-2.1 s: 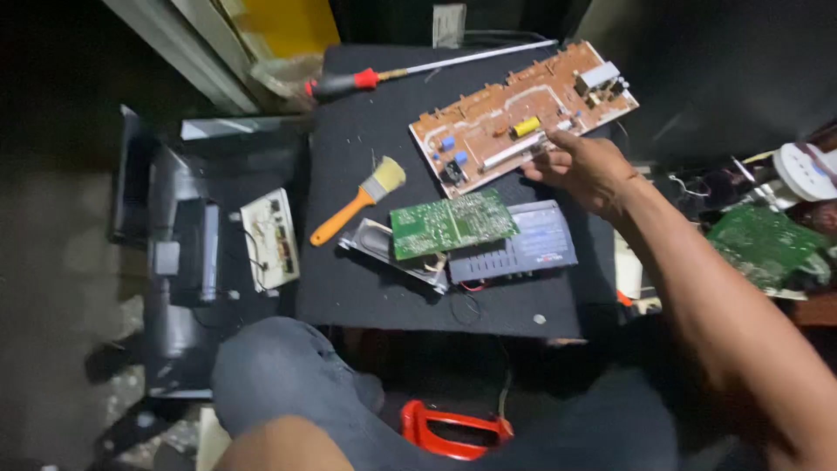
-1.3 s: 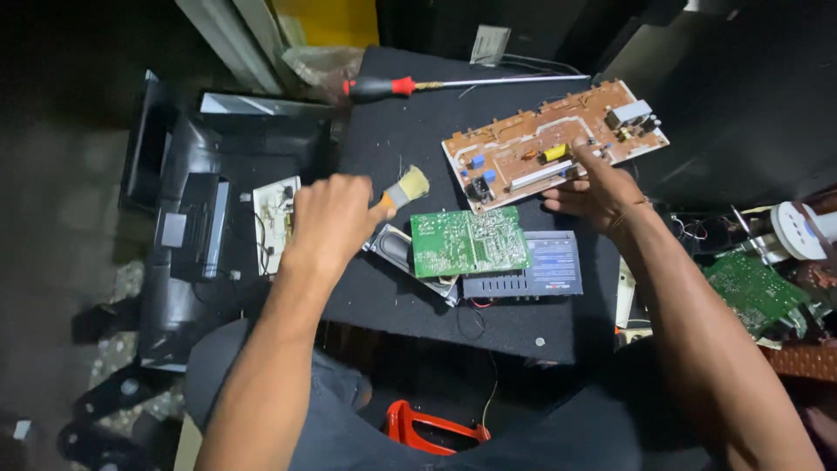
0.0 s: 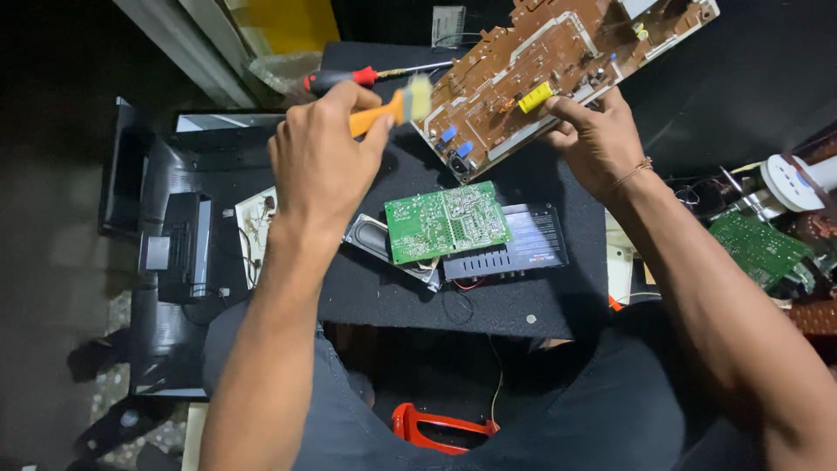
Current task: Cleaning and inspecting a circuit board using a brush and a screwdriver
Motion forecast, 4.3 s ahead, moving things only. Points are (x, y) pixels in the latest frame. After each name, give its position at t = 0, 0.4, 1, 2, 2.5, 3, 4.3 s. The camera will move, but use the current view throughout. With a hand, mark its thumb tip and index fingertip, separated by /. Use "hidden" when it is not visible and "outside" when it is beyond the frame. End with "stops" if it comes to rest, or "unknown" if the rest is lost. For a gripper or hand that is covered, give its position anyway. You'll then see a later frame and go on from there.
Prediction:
large brown circuit board: (556, 71) (560, 76) (547, 76) (551, 74) (555, 74) (547, 77) (534, 88)
orange-handled paintbrush: (377, 116) (456, 151) (461, 140) (468, 167) (458, 152) (445, 151) (378, 174)
left hand: (388, 122)/(377, 109) (459, 157)/(448, 159) (458, 145)/(445, 154) (463, 163)/(463, 171) (465, 145)/(452, 157) (452, 147)/(437, 143) (353, 186)/(356, 180)
right hand: (551, 102)/(575, 83) (553, 103)/(576, 87) (543, 99)/(568, 83) (539, 92)/(563, 84) (547, 90)/(570, 81) (539, 89)/(565, 80) (541, 96)/(563, 69)

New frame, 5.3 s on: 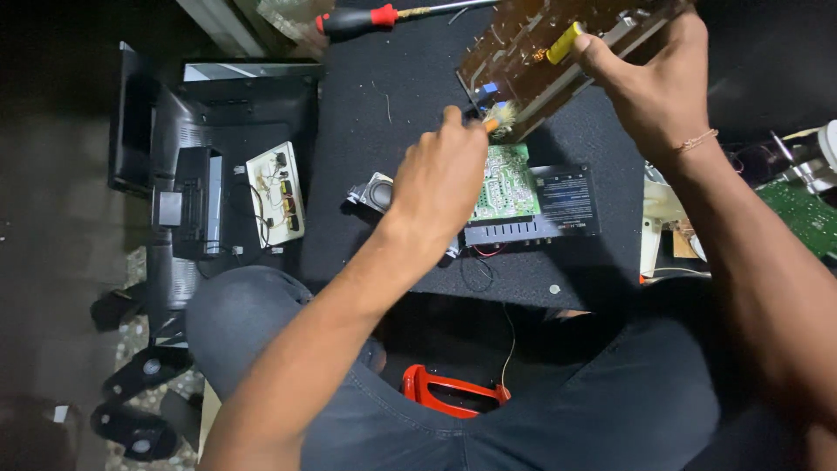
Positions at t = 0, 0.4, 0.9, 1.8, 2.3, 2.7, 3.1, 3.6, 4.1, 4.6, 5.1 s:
large brown circuit board: (582, 26) (579, 29) (574, 32) (578, 27) (648, 0) outside outside outside outside outside outside
orange-handled paintbrush: (488, 127) (489, 129) (449, 128) (431, 118) (434, 89) (462, 101) (436, 47) (445, 61) (458, 90) (454, 71) (449, 77)
left hand: (472, 144)/(475, 139) (473, 143)/(475, 151) (432, 138)/(434, 144) (416, 118)/(419, 123) (426, 95)/(432, 89) (444, 119)/(453, 101) (416, 80)/(416, 73) (429, 89)/(430, 79) (448, 111)/(436, 106) (428, 91)/(435, 67) (437, 84)/(436, 65)
right hand: (576, 33)/(604, 27) (574, 39)/(607, 15) (566, 45)/(607, 11) (573, 37)/(605, 18) (687, 7)/(718, 3) (697, 1)/outside (724, 8)/(749, 21) outside outside/(724, 1) outside outside/(691, 3)

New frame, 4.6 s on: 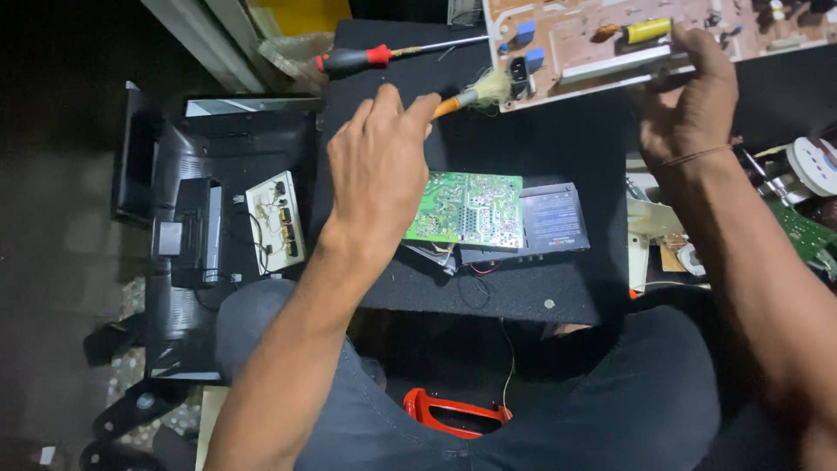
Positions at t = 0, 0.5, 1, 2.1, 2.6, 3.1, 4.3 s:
large brown circuit board: (657, 18) (640, 20) (656, 16) (598, 36) (579, 40) (582, 38) (576, 45)
orange-handled paintbrush: (449, 106) (445, 111) (470, 128) (477, 138) (477, 151) (455, 128) (495, 160)
left hand: (426, 123)/(431, 102) (434, 117)/(432, 100) (449, 138)/(458, 118) (473, 156)/(462, 151) (463, 166)/(458, 141) (453, 143)/(445, 144) (475, 164)/(470, 177)
right hand: (678, 31)/(681, 37) (660, 40)/(655, 44) (679, 30)/(675, 35) (602, 48)/(629, 38) (560, 69)/(591, 52) stops

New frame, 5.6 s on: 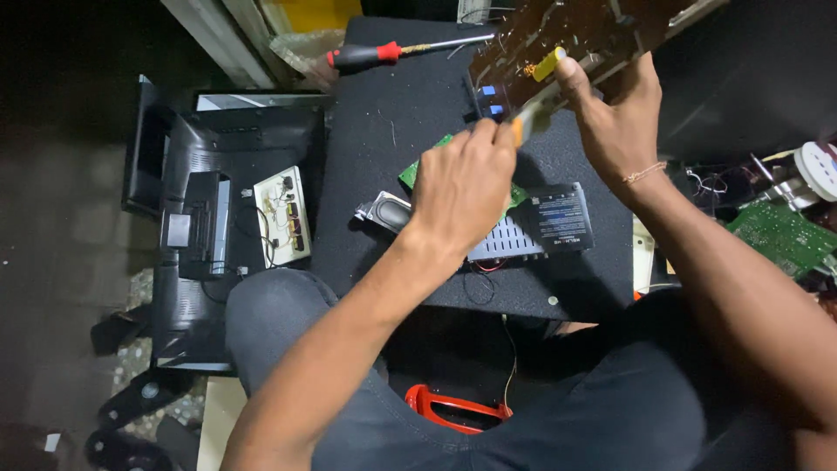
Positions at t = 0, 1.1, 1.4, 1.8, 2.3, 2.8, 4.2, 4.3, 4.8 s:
large brown circuit board: (581, 34) (578, 32) (581, 33) (576, 36) (571, 34) (579, 27) (563, 36) (561, 37) (530, 46)
orange-handled paintbrush: (515, 133) (496, 138) (492, 137) (543, 114) (529, 120) (534, 118) (496, 96) (500, 94) (505, 105)
left hand: (509, 138)/(501, 142) (480, 155)/(483, 161) (475, 157)/(476, 156) (508, 148)/(525, 103) (502, 164)/(511, 105) (506, 166)/(514, 101) (474, 133)/(479, 115) (482, 130)/(482, 121) (509, 122)/(493, 139)
right hand: (565, 57)/(589, 50) (579, 62)/(584, 54) (618, 50)/(615, 104) (602, 59)/(584, 81) (583, 62)/(570, 78) (584, 61)/(574, 72) (590, 69)/(575, 65) (589, 66)/(580, 65) (589, 71)/(572, 61)

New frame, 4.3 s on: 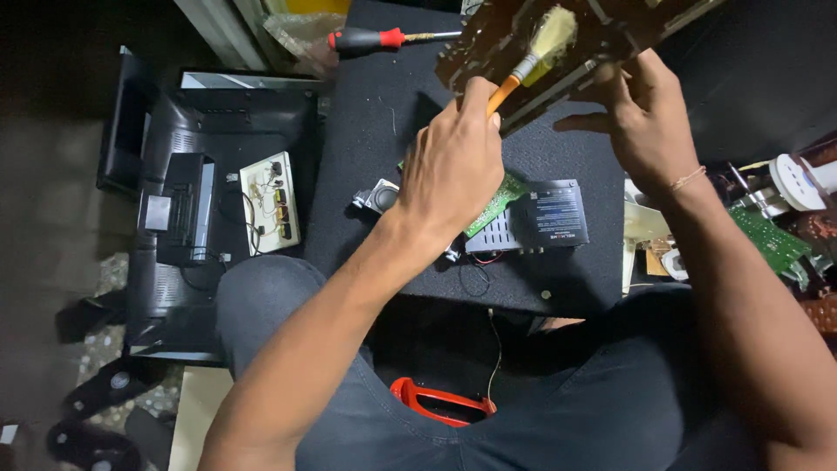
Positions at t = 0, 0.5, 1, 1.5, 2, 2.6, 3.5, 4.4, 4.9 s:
large brown circuit board: (573, 31) (545, 38) (538, 33) (552, 35) (573, 39) (600, 37) (585, 114) (583, 125) (566, 158)
orange-handled paintbrush: (510, 85) (516, 96) (512, 93) (522, 120) (511, 127) (389, 125) (403, 130) (399, 137) (399, 137)
left hand: (492, 120)/(492, 111) (521, 112)/(503, 129) (516, 118)/(515, 106) (524, 144)/(535, 125) (491, 139)/(509, 116) (361, 140)/(365, 127) (389, 155)/(398, 135) (375, 70)/(385, 20) (367, 77)/(353, 37)
right hand: (599, 63)/(589, 62) (601, 67)/(581, 57) (580, 74)/(566, 70) (550, 119)/(561, 74) (584, 78)/(606, 40) (642, 59)/(649, 37) (636, 60)/(624, 77) (624, 89)/(620, 98) (597, 111)/(571, 118)

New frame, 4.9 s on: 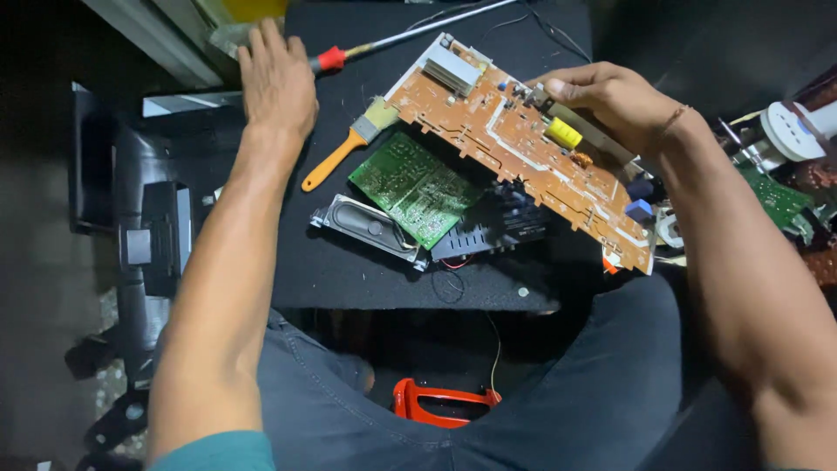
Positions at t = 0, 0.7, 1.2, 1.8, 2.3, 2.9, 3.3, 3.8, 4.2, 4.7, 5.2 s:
large brown circuit board: (523, 144) (544, 167) (538, 162) stops
long screwdriver with red and black handle: (373, 46) (299, 84) (388, 174) (415, 222) (419, 227) (418, 235) stops
left hand: (311, 81)/(287, 42) (241, 125)/(210, 113) (318, 212)/(297, 220) (345, 269)/(325, 272) (351, 279)/(336, 284) (352, 285)/(341, 290) (355, 284)/(342, 291) (357, 285)/(344, 291) (355, 285)/(343, 293) (355, 286)/(342, 293) (358, 291)/(348, 300)
right hand: (548, 89)/(523, 100) (556, 83)/(553, 117) (552, 90)/(541, 115) (565, 74)/(551, 115) (554, 101)/(557, 127) (550, 106)/(555, 122) (547, 104)/(564, 119) (546, 105)/(560, 119) (545, 107)/(559, 122) (545, 107)/(559, 123) (541, 107)/(569, 124)

